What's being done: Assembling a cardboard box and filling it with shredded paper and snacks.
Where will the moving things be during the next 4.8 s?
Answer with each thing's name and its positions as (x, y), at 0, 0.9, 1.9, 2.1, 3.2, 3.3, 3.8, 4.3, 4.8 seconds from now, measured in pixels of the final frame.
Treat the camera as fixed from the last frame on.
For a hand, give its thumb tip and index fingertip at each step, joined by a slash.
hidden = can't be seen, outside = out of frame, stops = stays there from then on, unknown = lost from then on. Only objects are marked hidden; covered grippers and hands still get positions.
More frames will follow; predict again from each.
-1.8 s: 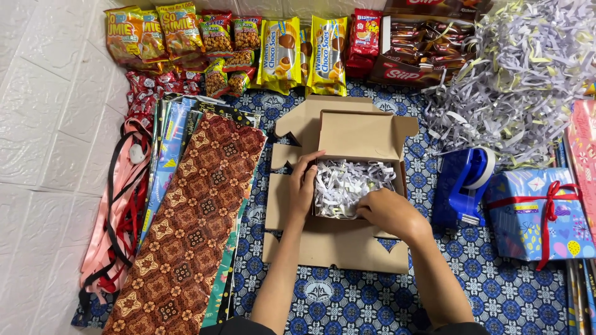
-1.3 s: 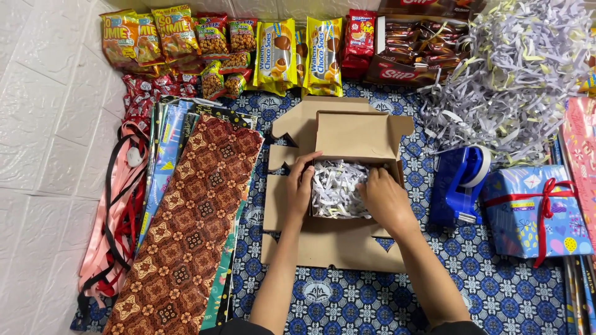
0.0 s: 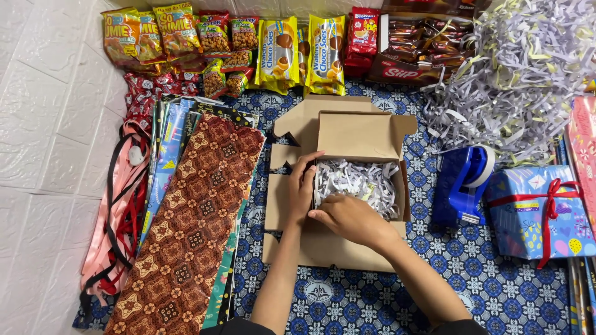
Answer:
small bunch of shredded paper: (356, 187) (356, 186) (353, 191) (351, 194) (349, 220) stops
yellow Walens Choco Soes packet: (326, 54) (326, 54) (326, 54) (326, 54) (324, 41) (318, 42) (337, 149) (359, 170) (349, 171)
left hand: (313, 166)/(324, 151) (314, 165)/(324, 150) (313, 166)/(324, 152) (313, 166)/(324, 152) (314, 166)/(324, 153) (311, 165)/(319, 149) (344, 181)/(318, 142) (327, 160)/(337, 182) (323, 152)/(324, 186)
right hand: (312, 212)/(321, 219) (335, 193)/(333, 184) (333, 189)/(327, 181) (344, 179)/(340, 173) (320, 77)/(307, 39) (318, 86)/(304, 40) (354, 202)/(346, 153) (403, 163)/(389, 137) (382, 154)/(370, 167)

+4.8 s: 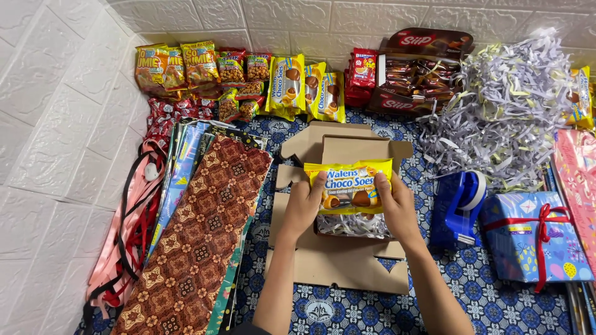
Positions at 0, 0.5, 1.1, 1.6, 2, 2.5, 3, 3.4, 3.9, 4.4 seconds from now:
open brown cardboard box: (356, 192) (356, 192) (356, 192) (356, 192) (356, 192) (342, 191) stops
yellow Walens Choco Soes packet: (349, 186) (349, 189) (353, 192) (356, 193) (365, 192) (368, 190) (352, 191) (336, 204) (335, 202) (337, 199)
left hand: (326, 170)/(327, 202) (316, 171)/(321, 188) (315, 171)/(323, 184) (318, 170)/(324, 180) (303, 169)/(300, 156) (301, 179)/(296, 165) (288, 171)/(295, 163) (296, 175)/(303, 168) stops
right hand: (379, 173)/(369, 185) (375, 184)/(371, 172) (389, 178)/(381, 192) (389, 176)/(383, 192) (396, 176)/(392, 172) (400, 173)/(397, 156) (381, 179)/(378, 167) (357, 194)/(360, 182) (338, 222)/(335, 192) (340, 217)/(333, 190)

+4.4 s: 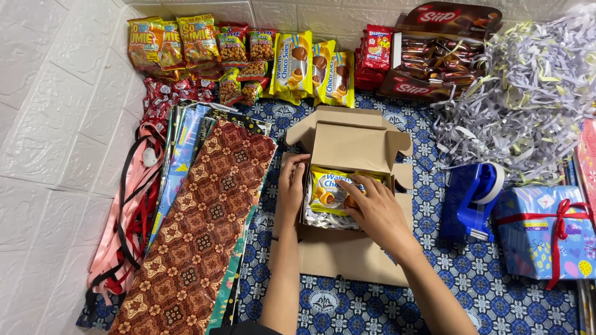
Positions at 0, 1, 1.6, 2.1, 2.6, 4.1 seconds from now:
right hand: (348, 210)/(341, 181) (324, 216)/(323, 187) (320, 217)/(313, 194) (320, 216)/(313, 195) (319, 217)/(314, 194) (322, 220)/(321, 191)

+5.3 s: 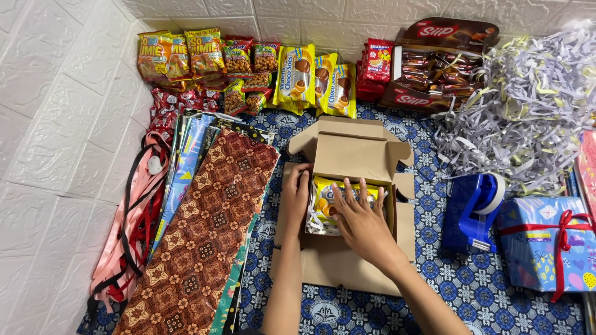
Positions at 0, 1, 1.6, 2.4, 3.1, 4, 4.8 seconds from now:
brown Siip snack bar: hidden hidden (453, 81) (427, 95) (330, 225) (330, 226) (333, 229)
right hand: (333, 218)/(331, 187) (340, 213)/(336, 197) (455, 86)/(449, 80) (442, 91)/(443, 84) (325, 230)/(326, 220) (329, 223)/(330, 207) (332, 229)/(333, 209)

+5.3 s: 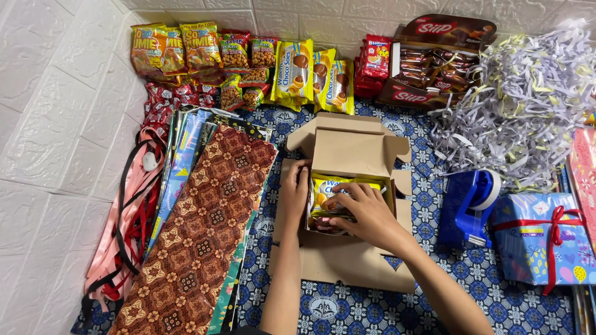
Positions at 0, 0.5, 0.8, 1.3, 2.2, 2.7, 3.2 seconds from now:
small red biscuit packet: (376, 57) (376, 57) (377, 53) (378, 51) (361, 215) (357, 217) hidden
right hand: (331, 222)/(334, 204) (353, 107)/(357, 89) (362, 67)/(387, 51) (379, 64)/(398, 38) (375, 224)/(369, 210) (376, 221)/(372, 221) (344, 221)/(338, 195)

